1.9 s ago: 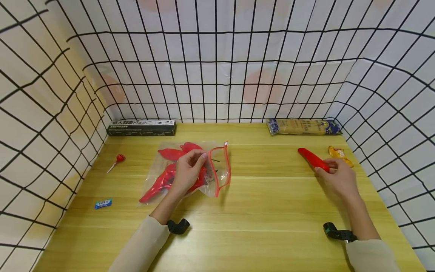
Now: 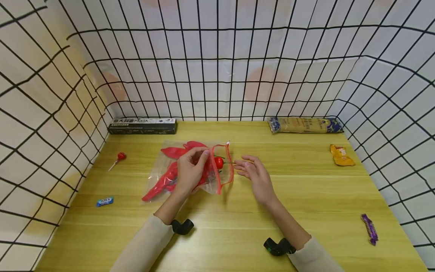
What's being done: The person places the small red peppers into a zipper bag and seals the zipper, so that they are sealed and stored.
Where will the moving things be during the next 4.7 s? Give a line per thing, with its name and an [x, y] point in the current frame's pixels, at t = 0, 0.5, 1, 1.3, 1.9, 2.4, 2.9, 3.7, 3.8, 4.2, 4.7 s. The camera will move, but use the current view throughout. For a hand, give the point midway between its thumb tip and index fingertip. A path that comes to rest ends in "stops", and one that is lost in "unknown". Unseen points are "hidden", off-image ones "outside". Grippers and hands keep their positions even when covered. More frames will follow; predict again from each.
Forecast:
clear zipper bag of red peppers: [190, 171] [190, 171] [189, 170] [190, 170] [209, 165] [234, 173] [235, 172] [229, 174] [229, 173] [226, 163] [224, 163]
left hand: [213, 151] [214, 152] [210, 149] [208, 147] [201, 138] [228, 151] [201, 129] [212, 131] [207, 128] [187, 125] [194, 126]
right hand: [246, 159] [239, 167] [232, 159] [238, 166] [246, 140] [235, 124] [240, 123] [220, 132] [227, 133] [271, 135] [262, 141]

